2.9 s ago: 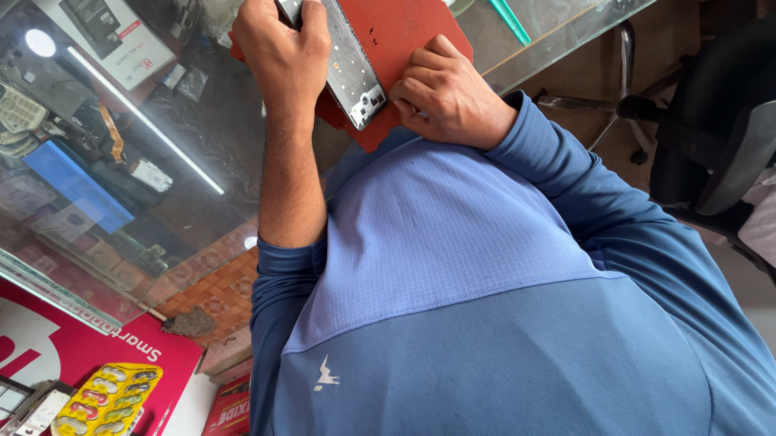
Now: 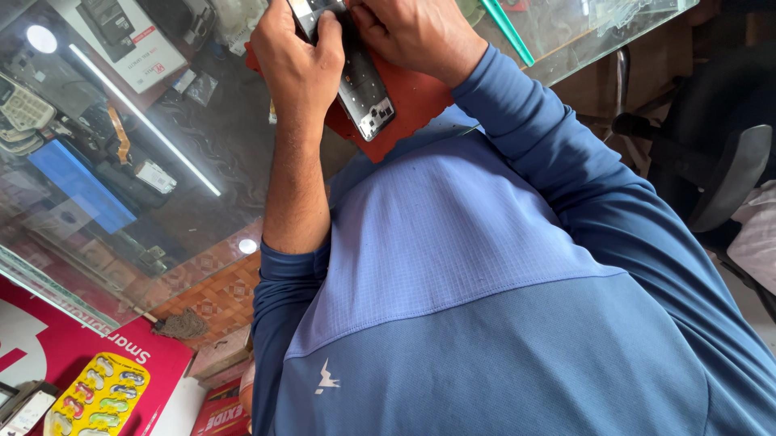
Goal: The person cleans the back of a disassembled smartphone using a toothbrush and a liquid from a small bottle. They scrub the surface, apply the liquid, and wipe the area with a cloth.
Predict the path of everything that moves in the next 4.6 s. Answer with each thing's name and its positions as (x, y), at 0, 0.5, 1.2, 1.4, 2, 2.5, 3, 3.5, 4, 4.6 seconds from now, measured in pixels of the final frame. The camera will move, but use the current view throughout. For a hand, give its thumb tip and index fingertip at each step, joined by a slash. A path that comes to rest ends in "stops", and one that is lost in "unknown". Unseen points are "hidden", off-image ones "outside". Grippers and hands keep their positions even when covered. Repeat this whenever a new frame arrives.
green toothbrush: (503, 24) (503, 24) (503, 24) (503, 24) outside outside (390, 51) (391, 53) (415, 99) (431, 22)
left hand: (328, 10)/(317, 23) (320, 11)/(306, 38) (318, 4)/(305, 38) (318, 6)/(304, 34) (318, 5)/outside (311, 5)/(305, 0) (308, 4)/(306, 4) (309, 3)/(304, 25) (305, 1)/(298, 37) outside/(288, 36)
right hand: (365, 16)/(363, 8) (384, 74)/(388, 65) (407, 111)/(406, 104) (410, 113)/(409, 106) (476, 21)/outside (385, 41)/outside (420, 77)/(368, 25) (415, 81)/(366, 27) (434, 120)/(391, 69) (472, 81)/(440, 20)

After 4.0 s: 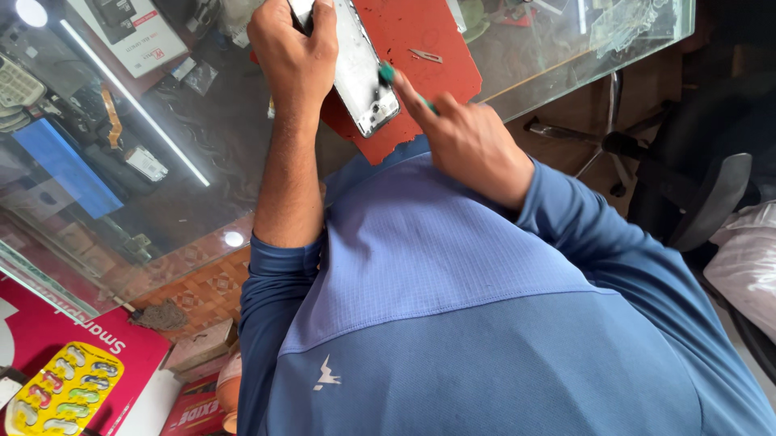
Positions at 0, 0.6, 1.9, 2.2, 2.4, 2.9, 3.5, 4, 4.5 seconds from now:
disassembled smartphone frame: (352, 63) (351, 62) (341, 66) (343, 66) (343, 65) (343, 65) (342, 64) (332, 52) (330, 40)
green toothbrush: (427, 105) (452, 34) (494, 24) stops
small bottle with needle nozzle: hidden hidden hidden hidden (401, 22) (404, 22) (411, 23) (444, 99) (436, 129)
left hand: outside/(312, 31) outside/(302, 28) (320, 9)/outside (319, 8)/outside (320, 6)/outside (320, 6)/outside (318, 6)/outside outside/(291, 6) outside
right hand: (437, 127)/(402, 73) (478, 93)/(456, 32) unknown

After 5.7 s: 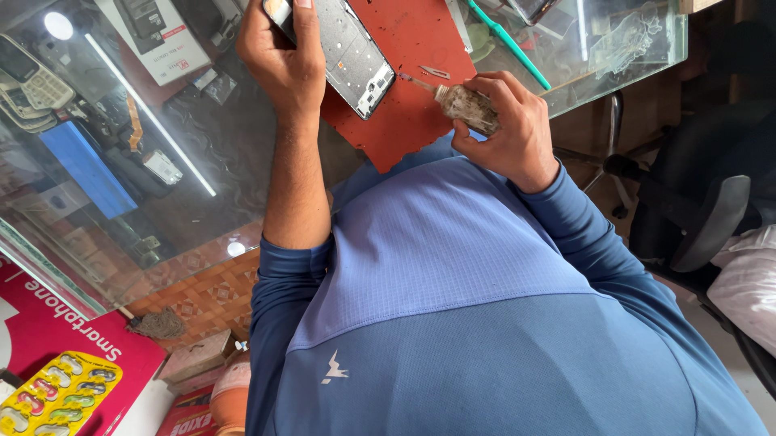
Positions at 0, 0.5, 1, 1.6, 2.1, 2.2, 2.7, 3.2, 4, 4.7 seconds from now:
disassembled smartphone frame: (344, 51) (349, 71) (352, 69) (352, 73) (348, 73) (349, 74) (351, 72) (350, 73) (350, 71) (345, 68)
small bottle with needle nozzle: (468, 109) outside outside outside outside outside outside outside hidden hidden
small metal blade: (434, 73) (434, 73) (434, 73) hidden hidden hidden hidden hidden hidden (389, 118)
left hand: outside/(298, 4) (328, 15)/outside (331, 14)/(331, 4) (333, 16)/(330, 3) (331, 15)/(331, 6) (331, 15)/(332, 6) (332, 15)/(332, 6) (330, 14)/(330, 3) (329, 12)/(331, 4) (319, 8)/outside
right hand: (457, 124)/(468, 86) (539, 9)/outside unknown

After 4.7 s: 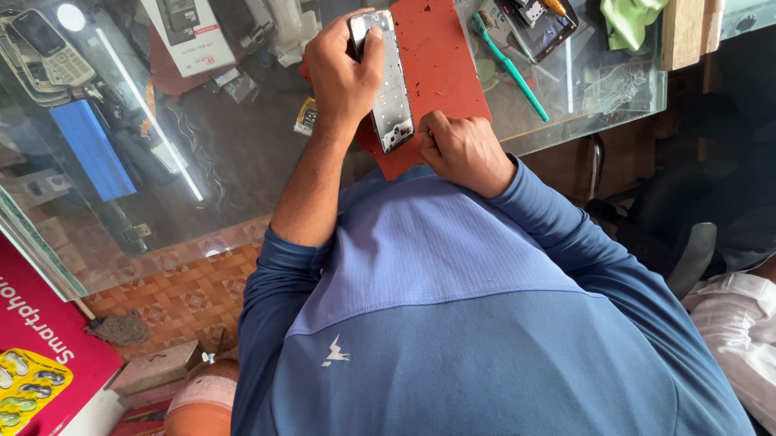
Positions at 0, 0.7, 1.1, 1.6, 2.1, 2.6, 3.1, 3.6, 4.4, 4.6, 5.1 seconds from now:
disassembled smartphone frame: (386, 82) (396, 64) (394, 96) (395, 96) (396, 97) (395, 96) (384, 65) (389, 75) (360, 63) (366, 67) (369, 72)
small metal blade: (418, 132) (411, 132) (426, 40) hidden hidden hidden hidden hidden hidden hidden hidden
left hand: (373, 28)/(372, 13) (381, 42)/(370, 13) (388, 44)/(386, 45) (389, 43)/(390, 45) (390, 44)/(391, 47) (389, 43)/(392, 45) (357, 22)/(355, 2) (366, 52)/(356, 27) (363, 103)/(318, 67) (374, 106)/(345, 63) (376, 108)/(350, 61)
right hand: (427, 134)/(431, 129) (418, 133)/(419, 125) (424, 44)/(431, 39) (406, 39)/(414, 32) (406, 40)/(413, 33) (407, 39)/(416, 32) (418, 73)/(420, 64) (429, 109)/(433, 104) (434, 59)/(440, 53) (407, 29)/(411, 20) (378, 18)/(387, 14)

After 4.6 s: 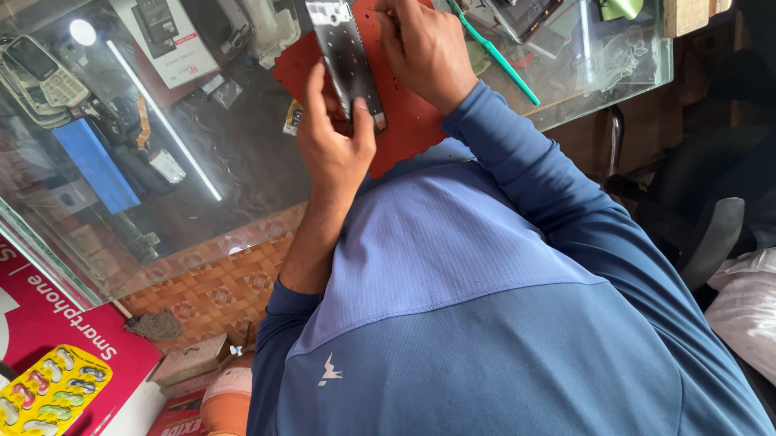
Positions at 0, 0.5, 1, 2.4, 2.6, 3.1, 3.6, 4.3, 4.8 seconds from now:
disassembled smartphone frame: (346, 63) (349, 69) (351, 69) (326, 112) (326, 113) (322, 91) (339, 92) (345, 93) (346, 92)
green toothbrush: (497, 56) (497, 56) (497, 56) (493, 42) (420, 87) (412, 91) (445, 132) (431, 126) (379, 51)
left hand: (358, 103)/(323, 62) (361, 105)/(327, 59) (363, 105)/(329, 60) (358, 108)/(328, 85) (353, 107)/(304, 71) (352, 97)/(323, 60) (359, 100)/(313, 62) (362, 100)/(315, 59) (365, 99)/(311, 49)
right hand: (384, 18)/(387, 8) (354, 10)/(363, 4) (365, 37)/(375, 27) (497, 70)/(490, 31) (439, 112)/(409, 68) (424, 114)/(396, 73) (455, 150)/(421, 112) (448, 148)/(410, 103) (374, 88)/(342, 34)

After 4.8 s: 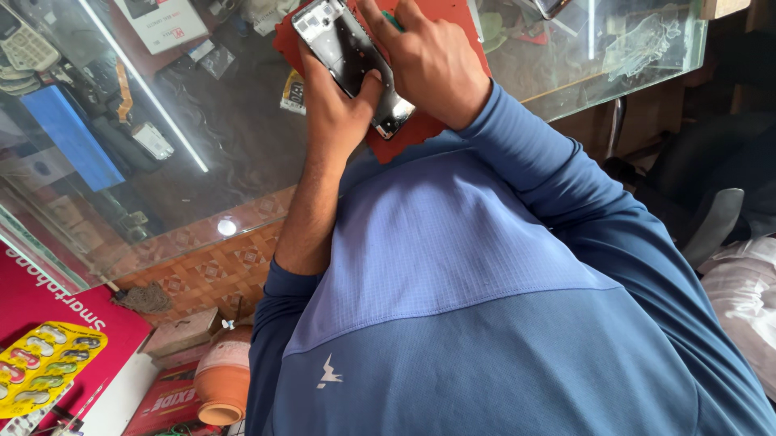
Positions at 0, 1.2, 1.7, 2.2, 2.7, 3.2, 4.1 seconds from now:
disassembled smartphone frame: (352, 65) (353, 67) (355, 65) (336, 44) (338, 71) (338, 83) (356, 102)
green toothbrush: (393, 22) (403, 42) (477, 69) (404, 28) (449, 57) (427, 77) (435, 99)
left hand: (372, 75)/(315, 15) (370, 72)/(314, 11) (373, 76)/(342, 20) (301, 100)/(289, 31) (366, 109)/(276, 31) (365, 125)/(281, 64) (384, 149)/(321, 124)
right hand: (383, 63)/(352, 0) (413, 76)/(383, 17) (486, 126)/(463, 70) (402, 63)/(383, 0) (459, 83)/(434, 28) (438, 103)/(412, 45) (449, 133)/(427, 79)

